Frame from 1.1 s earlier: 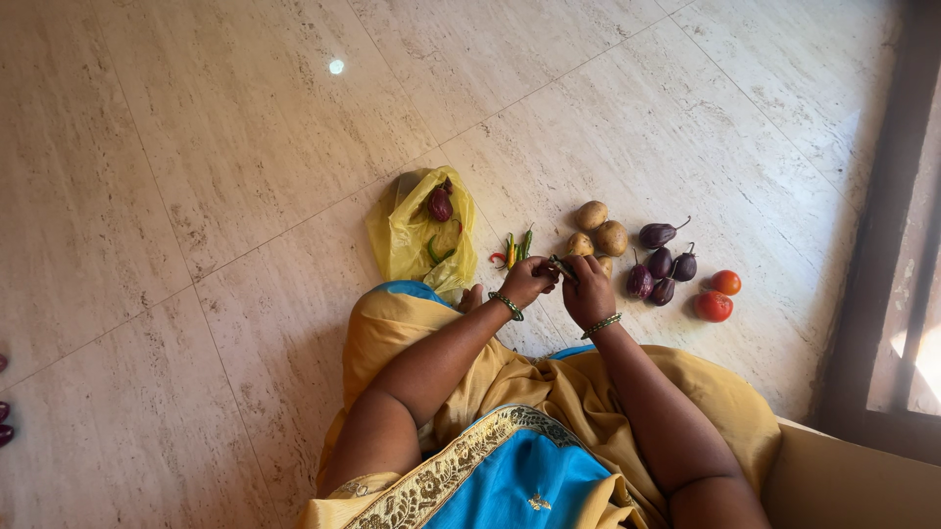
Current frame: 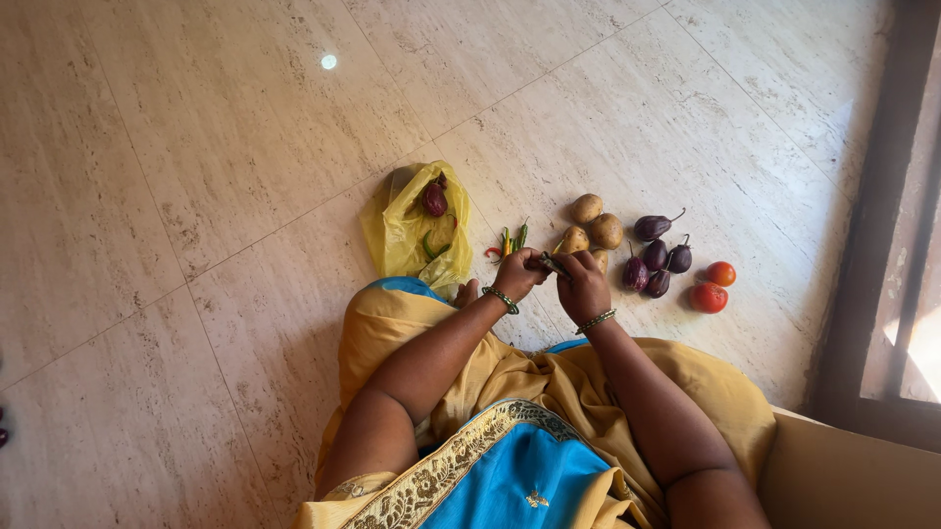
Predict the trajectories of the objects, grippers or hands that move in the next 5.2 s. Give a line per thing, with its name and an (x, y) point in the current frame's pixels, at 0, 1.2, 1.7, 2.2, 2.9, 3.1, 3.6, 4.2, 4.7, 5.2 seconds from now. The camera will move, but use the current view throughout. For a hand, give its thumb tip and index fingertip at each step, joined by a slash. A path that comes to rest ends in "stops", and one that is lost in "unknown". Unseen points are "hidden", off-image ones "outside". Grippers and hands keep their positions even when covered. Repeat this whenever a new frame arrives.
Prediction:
small bunch of green chilies: (551, 263) (565, 261) (574, 253) (570, 257) (562, 259) (573, 253) (565, 257) (568, 257) (568, 253) (580, 249)
small orange-red chili: hidden hidden (563, 270) (563, 269) (563, 268) (563, 268) hidden hidden (552, 261) (545, 259)
right hand: (561, 274)/(555, 257) (573, 270)/(570, 254) (582, 264)/(579, 247) (578, 266)/(575, 249) (572, 269)/(566, 251) (582, 264)/(578, 245) (576, 269)/(570, 250) (577, 267)/(572, 249) (578, 265)/(573, 248) (588, 261)/(584, 245)

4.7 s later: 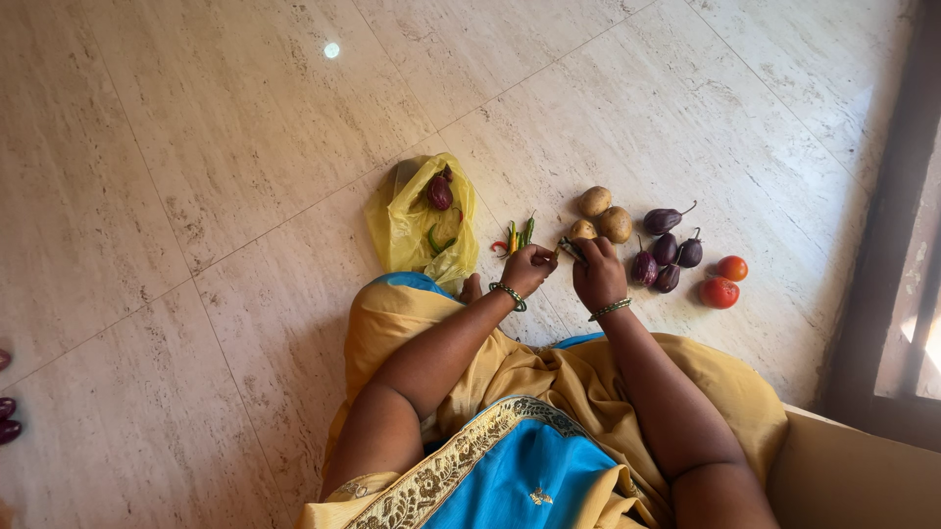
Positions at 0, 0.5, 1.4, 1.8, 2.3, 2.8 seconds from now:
small orange-red chili: (554, 256) (546, 254) hidden hidden hidden (495, 251)
left hand: (557, 262)/(553, 259) (553, 260)/(548, 254) (505, 245)/(498, 242) (510, 255)/(499, 244) (494, 232)/(486, 228) (444, 212)/(438, 207)

